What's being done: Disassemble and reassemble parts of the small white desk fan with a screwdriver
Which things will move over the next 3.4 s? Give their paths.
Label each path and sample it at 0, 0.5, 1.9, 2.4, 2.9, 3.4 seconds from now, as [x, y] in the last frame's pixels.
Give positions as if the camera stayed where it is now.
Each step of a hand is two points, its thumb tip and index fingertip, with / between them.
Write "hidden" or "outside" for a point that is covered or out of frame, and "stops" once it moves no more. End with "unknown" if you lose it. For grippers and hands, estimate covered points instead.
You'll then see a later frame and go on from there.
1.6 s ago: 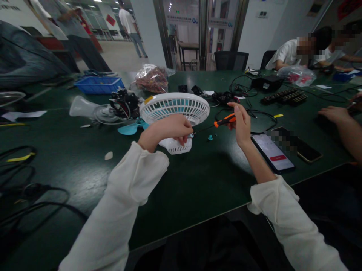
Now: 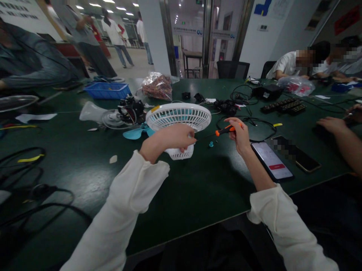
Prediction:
small white desk fan with grille: [179, 127] [177, 130] [194, 103] stops
left hand: [195, 140]/[193, 143] [187, 159]/[166, 144] [199, 130]/[198, 119] [199, 131]/[200, 123] [195, 128]/[197, 125] [165, 131]/[160, 130]
right hand: [230, 121]/[227, 123] [229, 122]/[225, 124] [218, 131]/[218, 127] [226, 126]/[225, 125] [224, 141]/[222, 137] [221, 136]/[219, 134]

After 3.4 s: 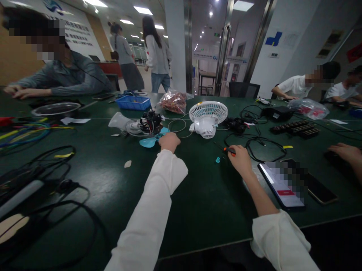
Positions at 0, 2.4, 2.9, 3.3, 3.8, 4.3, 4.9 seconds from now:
fan motor assembly with blue blades and white base: [148, 125] hidden hidden hidden [183, 145] [183, 146] [182, 150]
right hand: [230, 152]/[228, 149] [216, 168]/[212, 166] [219, 167]/[212, 166] [217, 167]/[212, 165] stops

